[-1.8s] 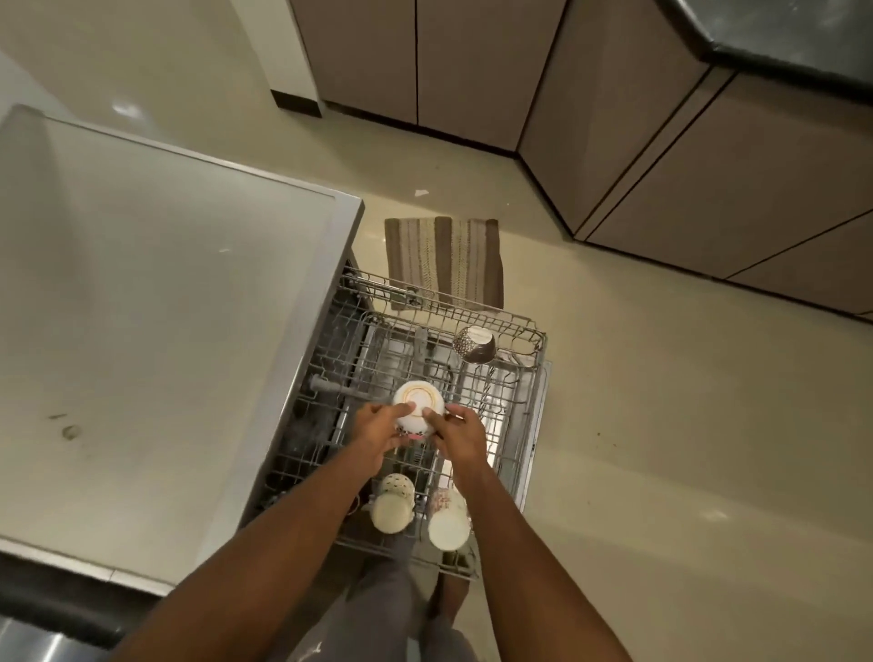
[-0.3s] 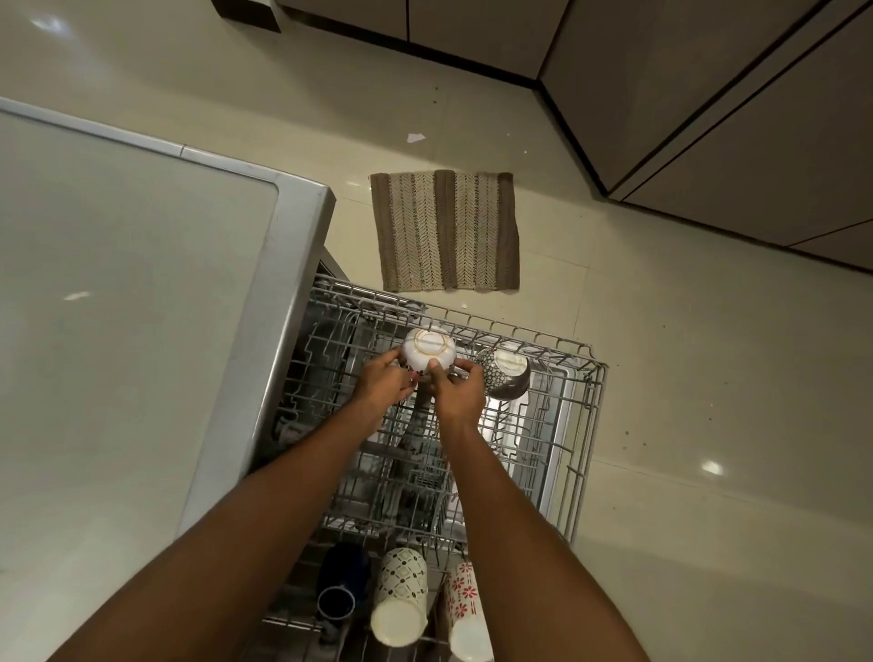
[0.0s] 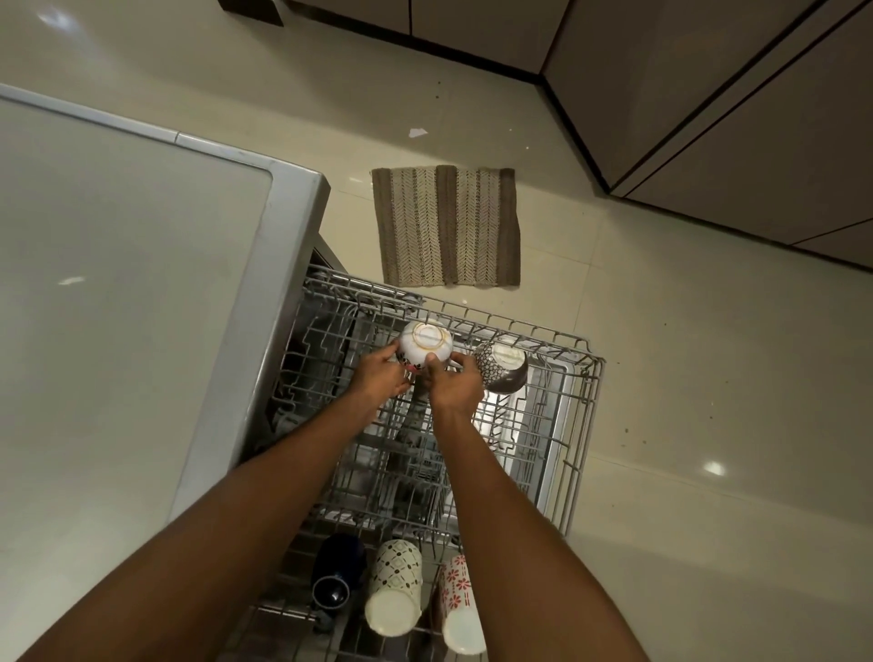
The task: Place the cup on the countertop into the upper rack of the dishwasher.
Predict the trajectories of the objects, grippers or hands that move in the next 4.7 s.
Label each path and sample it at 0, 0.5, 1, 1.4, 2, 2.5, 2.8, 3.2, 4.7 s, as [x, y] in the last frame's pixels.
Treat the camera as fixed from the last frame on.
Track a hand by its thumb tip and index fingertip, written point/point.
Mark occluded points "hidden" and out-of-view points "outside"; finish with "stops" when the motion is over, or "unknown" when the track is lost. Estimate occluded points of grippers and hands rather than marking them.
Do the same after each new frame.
left hand: [403, 375]/[401, 340] [417, 440]/[399, 415] outside outside outside outside outside outside unknown
right hand: [425, 356]/[443, 354] [452, 419]/[448, 411] [509, 619]/[500, 627] outside outside outside outside outside outside

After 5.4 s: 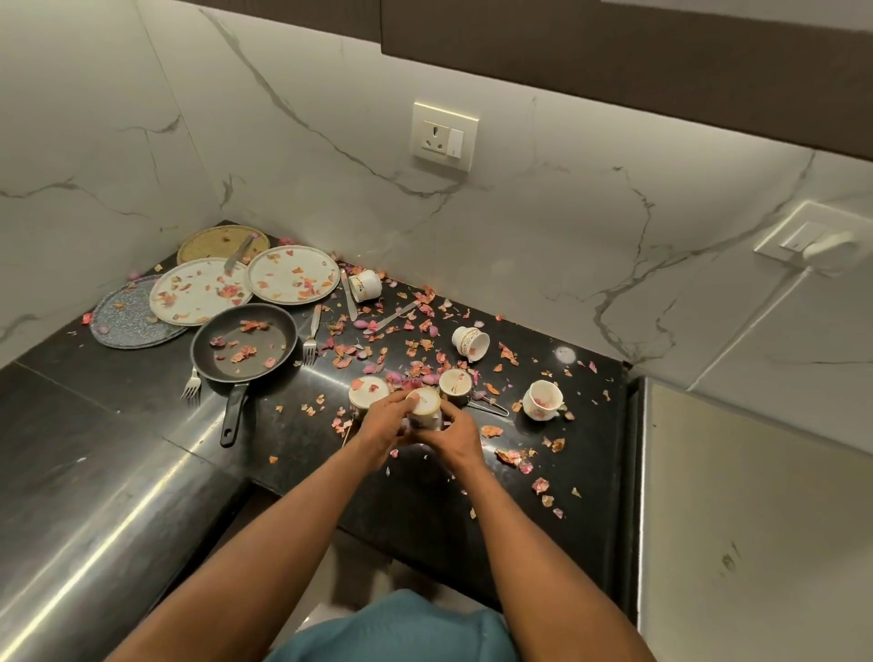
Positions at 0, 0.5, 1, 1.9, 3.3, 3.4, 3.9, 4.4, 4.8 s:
small white cup with blue pattern: [424, 408] [455, 496] [505, 651] outside outside outside outside outside outside
left hand: [416, 402]/[421, 394] [450, 491]/[455, 484] [503, 654]/[508, 639] outside outside outside outside outside outside
right hand: [407, 435]/[424, 399] [428, 519]/[454, 484] outside/[504, 646] outside outside outside outside outside outside

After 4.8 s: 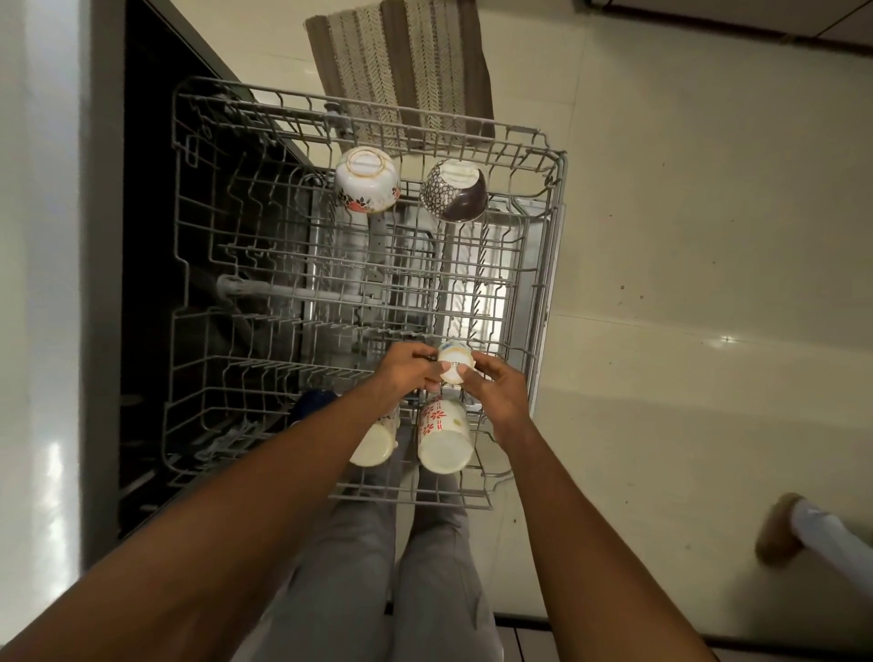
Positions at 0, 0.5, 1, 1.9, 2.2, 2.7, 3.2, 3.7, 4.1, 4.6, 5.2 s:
left hand: [447, 372]/[436, 359] [452, 370]/[439, 354] [454, 371]/[438, 352] [335, 413]/[351, 422] [286, 464]/[296, 483] outside outside outside outside outside outside
right hand: [459, 370]/[469, 356] [459, 369]/[466, 355] [462, 369]/[470, 357] [450, 397]/[449, 394] [422, 445]/[412, 446] [291, 591]/[322, 585] outside outside outside outside outside

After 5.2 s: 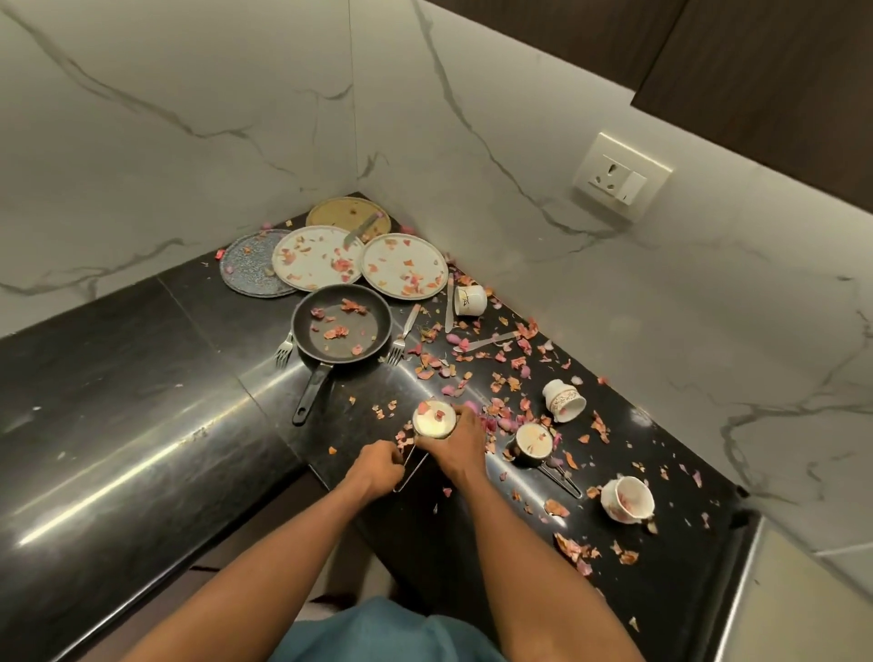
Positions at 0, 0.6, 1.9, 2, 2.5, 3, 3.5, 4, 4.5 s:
larger steel measuring cup with wire handle: [434, 420] [436, 409] [493, 579] [504, 595] outside outside outside outside outside
left hand: [395, 472]/[405, 470] [418, 428]/[424, 415] [490, 577]/[486, 568] [499, 592]/[493, 582] outside outside outside outside outside
right hand: [412, 441]/[451, 413] [415, 437]/[446, 388] outside/[473, 653] outside outside outside outside outside outside

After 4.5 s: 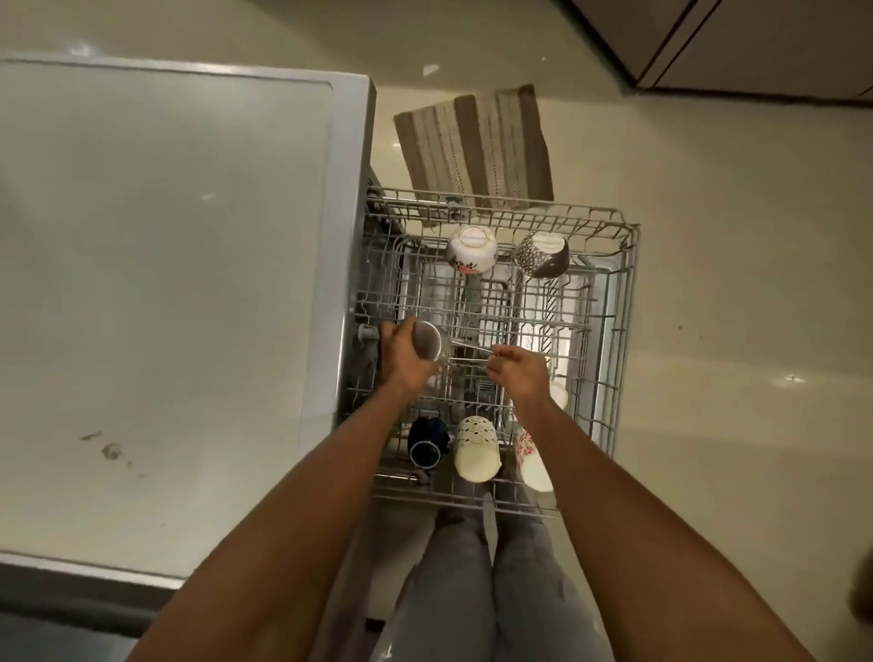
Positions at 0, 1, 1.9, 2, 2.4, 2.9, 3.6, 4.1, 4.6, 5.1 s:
left hand: [442, 368]/[419, 323] [427, 355]/[421, 306] [430, 355]/[412, 298] [433, 355]/[413, 316] [445, 397]/[419, 360] [486, 521]/[475, 505] outside outside outside outside
right hand: [490, 365]/[491, 353] [474, 352]/[477, 334] [518, 343]/[509, 331] [522, 348]/[510, 336] [569, 410]/[551, 400] [601, 514]/[576, 505] outside outside outside outside

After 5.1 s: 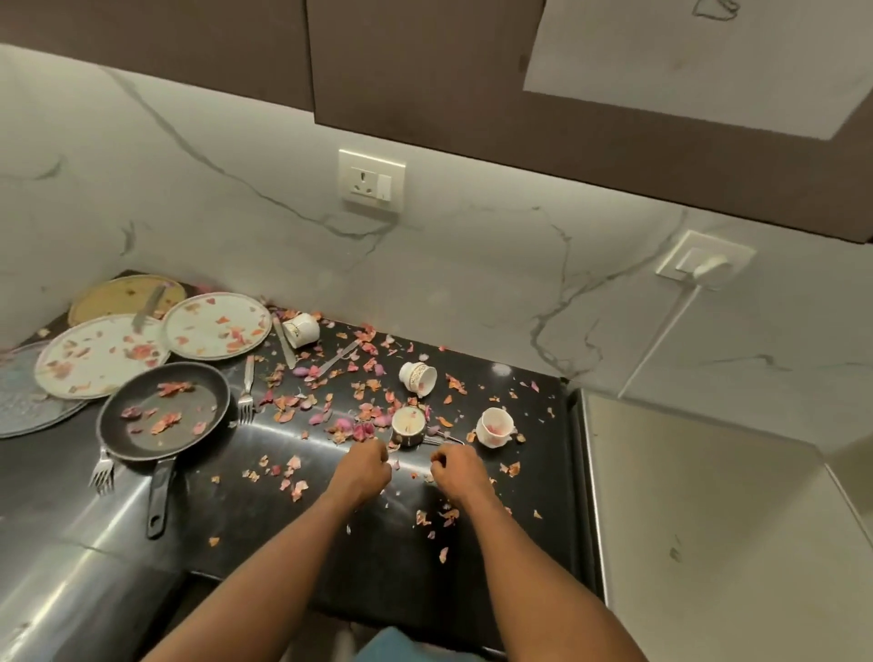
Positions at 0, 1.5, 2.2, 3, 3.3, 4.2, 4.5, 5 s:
smaller steel measuring cup with wire handle: [408, 426] [378, 430] [378, 445] [409, 537] [467, 599] outside outside outside
left hand: [383, 464]/[388, 464] [361, 444]/[363, 433] [357, 423]/[371, 445] [405, 533]/[414, 523] [464, 591]/[472, 580] outside outside outside
right hand: [438, 464]/[434, 469] [382, 417]/[381, 441] [383, 430]/[376, 453] [438, 584]/[437, 583] outside outside outside outside

